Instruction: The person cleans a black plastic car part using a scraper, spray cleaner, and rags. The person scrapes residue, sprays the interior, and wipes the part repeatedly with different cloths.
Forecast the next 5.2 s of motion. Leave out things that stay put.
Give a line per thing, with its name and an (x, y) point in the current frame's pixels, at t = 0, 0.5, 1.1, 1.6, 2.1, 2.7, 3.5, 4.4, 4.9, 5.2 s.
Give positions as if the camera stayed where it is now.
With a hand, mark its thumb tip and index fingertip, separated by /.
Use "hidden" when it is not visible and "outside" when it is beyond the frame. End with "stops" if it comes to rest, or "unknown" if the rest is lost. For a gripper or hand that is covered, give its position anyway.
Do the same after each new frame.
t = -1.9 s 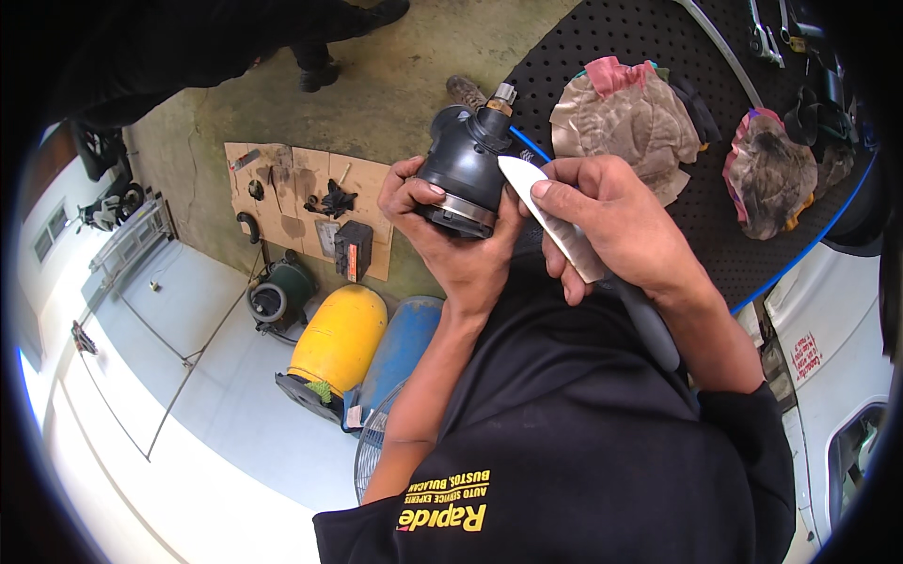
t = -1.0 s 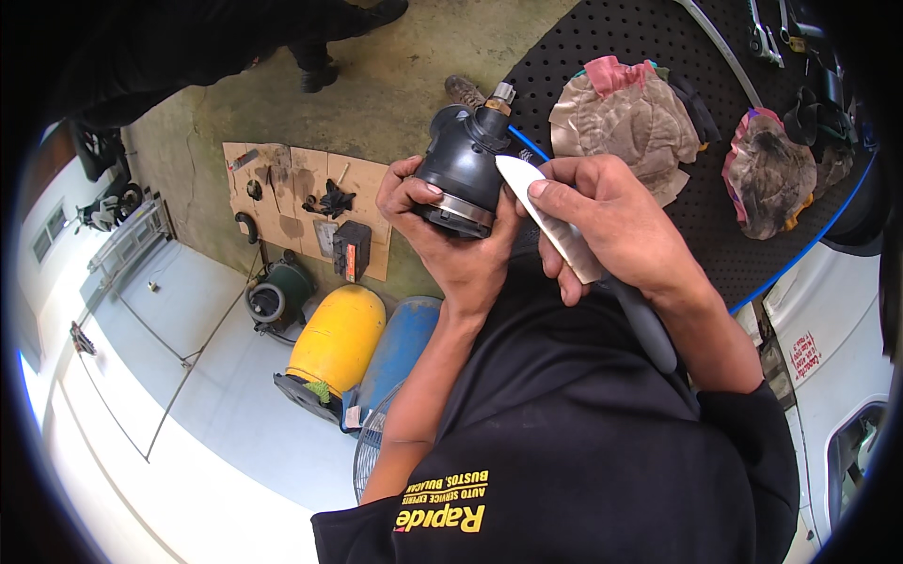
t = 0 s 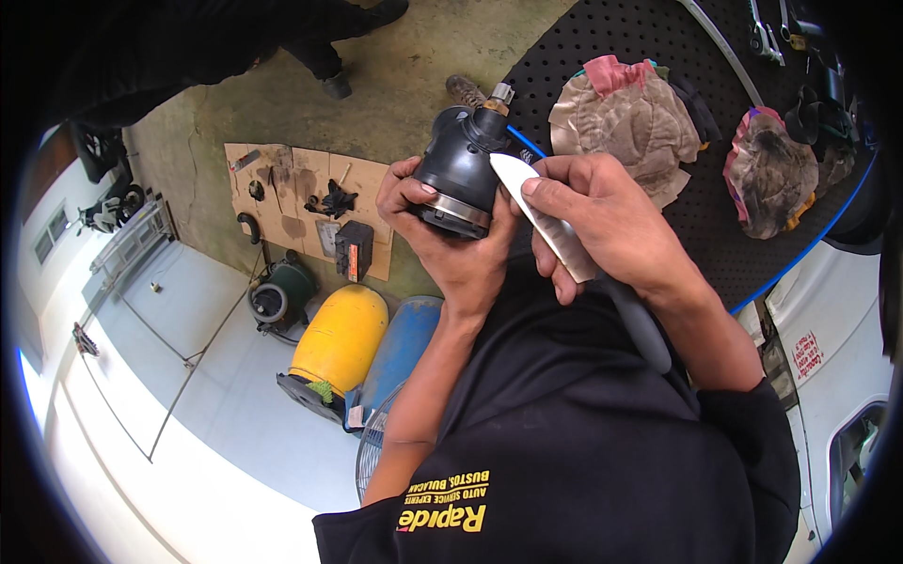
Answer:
black plastic intake elbow with metal clamp: (461, 168) (459, 167) (456, 167) (457, 165) (464, 167) (463, 167) (461, 164) (392, 201) (387, 237) (395, 243)
knife with gray handle: (583, 269) (582, 269) (575, 269) (577, 270) (583, 271) (588, 264) (593, 224) (630, 83) (629, 53) (659, 77)
left hand: (507, 192)/(431, 188) (502, 191)/(422, 181) (501, 191)/(419, 178) (503, 192)/(420, 179) (512, 195)/(434, 186) (513, 194)/(438, 189) (502, 192)/(431, 193) (334, 242)/(354, 192) (321, 279)/(362, 215) (320, 283)/(364, 209)
right hand: (524, 181)/(521, 210) (525, 183)/(518, 215) (516, 182)/(511, 212) (516, 179)/(510, 209) (519, 180)/(516, 209) (527, 177)/(521, 211) (521, 150)/(521, 167) (573, 62)/(611, 93) (584, 43)/(606, 61) (633, 69)/(631, 40)

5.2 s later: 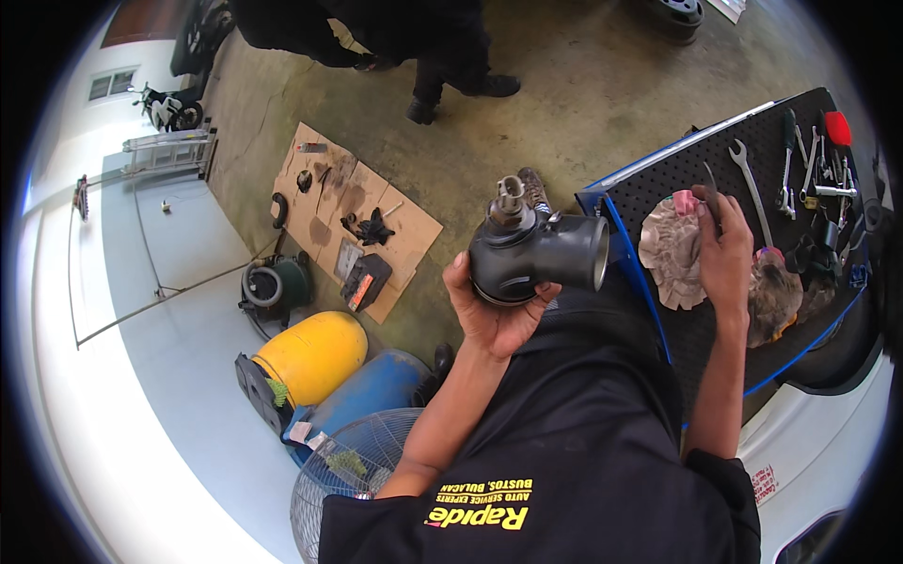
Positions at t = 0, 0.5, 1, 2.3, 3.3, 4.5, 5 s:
black plastic intake elbow with metal clamp: (528, 251) (542, 269) (607, 249) (609, 298) (611, 302) (614, 295) (620, 316)
knife with gray handle: (715, 211) (712, 277) (732, 294) (732, 294) (732, 294) hidden hidden
dark stained rag with pink and yellow edges: (772, 298) (772, 298) (772, 298) (772, 298) (772, 298) (772, 293) (742, 298)
left hand: (446, 254)/(513, 217) (470, 252)/(530, 226) (470, 234)/(548, 200) (652, 366)/(596, 204) (610, 343)/(618, 244) (616, 333)/(624, 233) (625, 355)/(627, 254)
right hand: (702, 203)/(706, 185) (708, 284)/(731, 244) (647, 275)/(651, 210) (648, 300)/(598, 293) (705, 274)/(721, 230) (748, 332)/(758, 329) (770, 318)/(769, 328)

